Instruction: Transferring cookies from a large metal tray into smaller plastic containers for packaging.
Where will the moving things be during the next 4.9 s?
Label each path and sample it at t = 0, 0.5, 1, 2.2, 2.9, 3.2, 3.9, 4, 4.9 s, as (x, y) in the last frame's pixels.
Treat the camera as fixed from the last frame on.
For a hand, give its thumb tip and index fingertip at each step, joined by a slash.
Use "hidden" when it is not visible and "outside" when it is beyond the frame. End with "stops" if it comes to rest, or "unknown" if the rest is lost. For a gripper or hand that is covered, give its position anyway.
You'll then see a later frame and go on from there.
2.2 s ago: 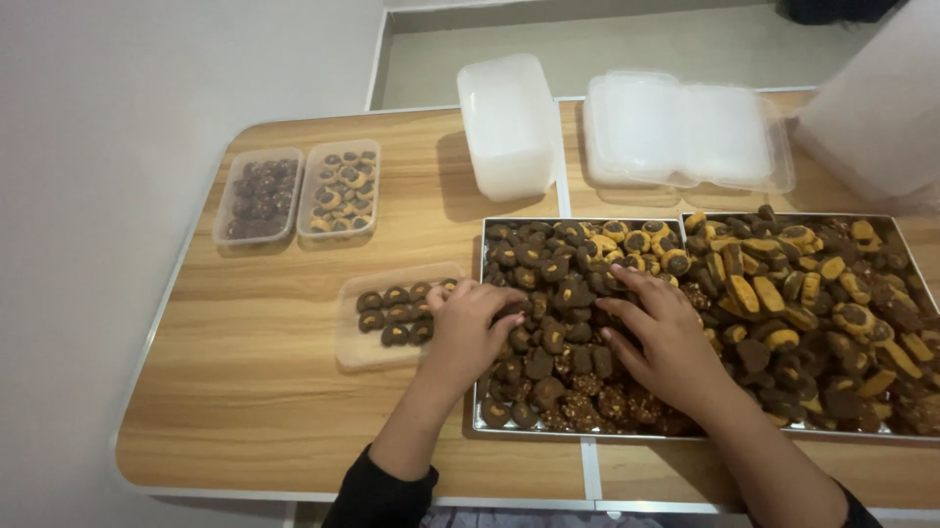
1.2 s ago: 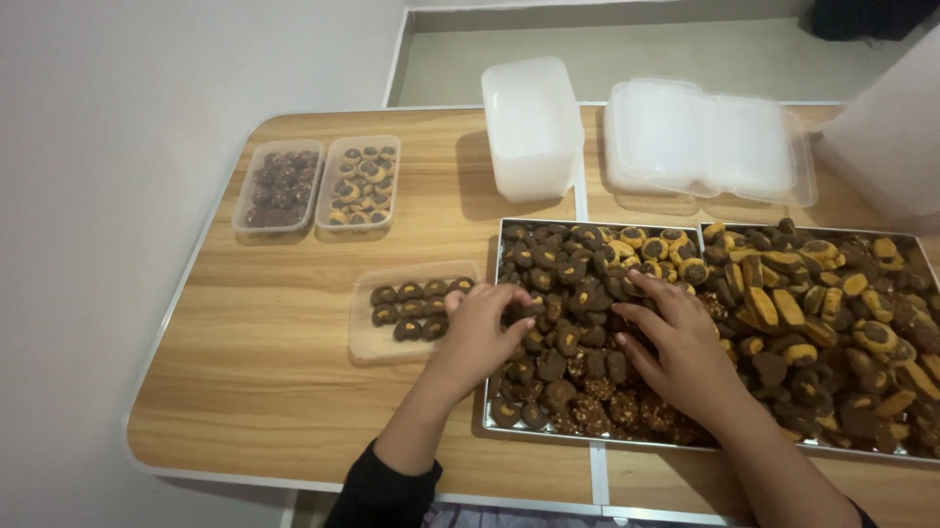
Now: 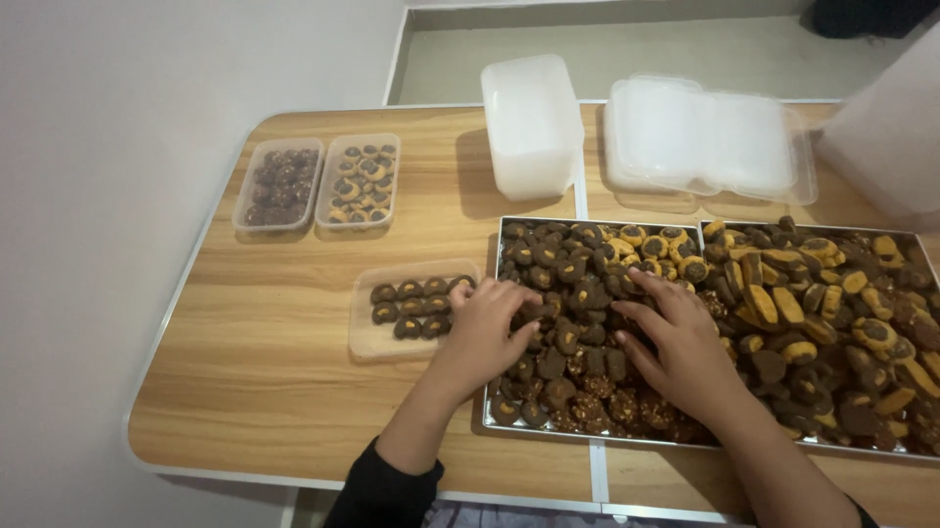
round chocolate cookie with nut topping: (529, 312) (461, 291) (376, 323) (379, 330) stops
left hand: (535, 332)/(538, 305) (464, 305)/(469, 284) (381, 334)/(385, 314) (365, 332)/(379, 315) (480, 317)/(485, 297) (529, 317)/(519, 294) (524, 308)/(525, 290) (520, 306)/(527, 285) (539, 322)/(540, 300)

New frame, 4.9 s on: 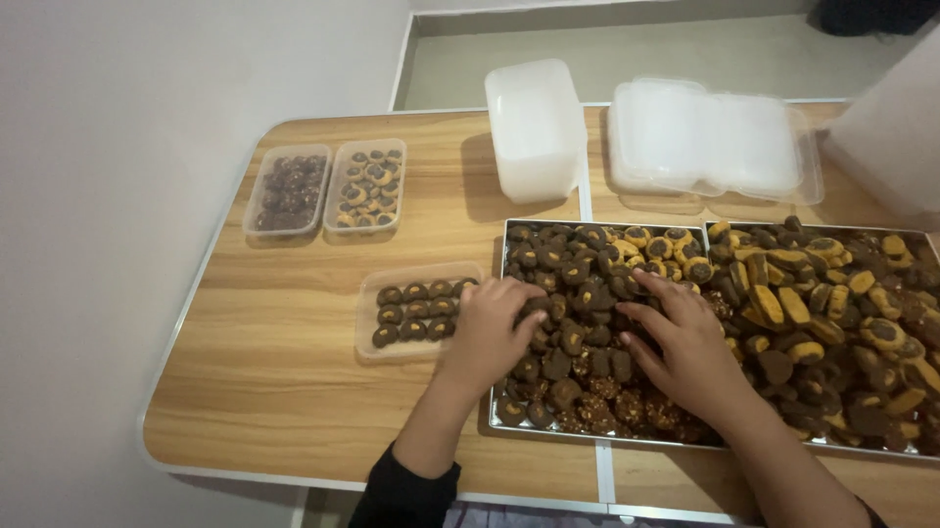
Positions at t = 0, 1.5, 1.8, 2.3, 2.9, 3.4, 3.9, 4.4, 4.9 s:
round chocolate cookie with nut topping: (536, 307) (448, 327) (446, 327) (434, 321) (438, 321) (441, 320) (442, 318) hidden hidden
left hand: (543, 322)/(544, 300) (462, 341)/(464, 330) (458, 338)/(465, 334) (449, 333)/(452, 324) (451, 334)/(455, 323) (455, 329)/(458, 319) (458, 324)/(461, 312) (502, 315)/(516, 302) (513, 329)/(518, 305)

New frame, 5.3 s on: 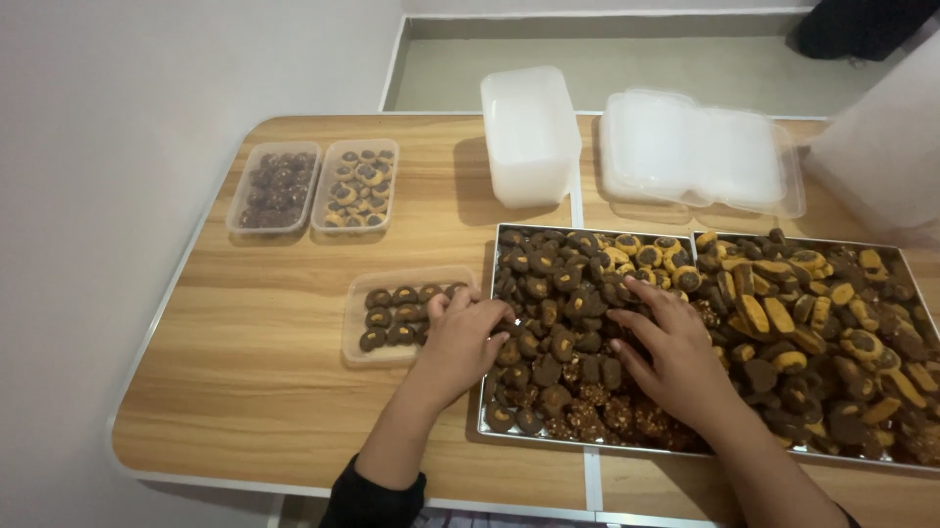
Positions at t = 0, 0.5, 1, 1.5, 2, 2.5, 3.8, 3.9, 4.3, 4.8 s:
round chocolate cookie with nut topping: (505, 327) (470, 306) (408, 314) (409, 331) stops
left hand: (503, 339)/(509, 321) (469, 314)/(475, 296) (421, 327)/(428, 310) (416, 348)/(425, 336) (411, 343)/(422, 335) (415, 337)/(424, 324) (557, 361)/(550, 327) (557, 363)/(551, 327) (564, 364)/(568, 334) (548, 357)/(558, 337)

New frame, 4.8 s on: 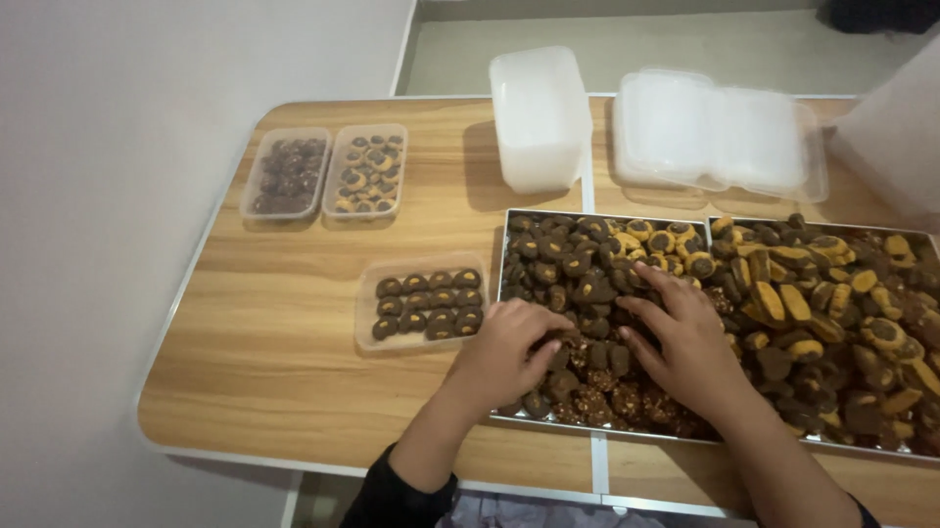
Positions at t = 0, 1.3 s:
round chocolate cookie with nut topping: (564, 337) (387, 328)
left hand: (557, 347)/(568, 327) (404, 333)/(407, 325)

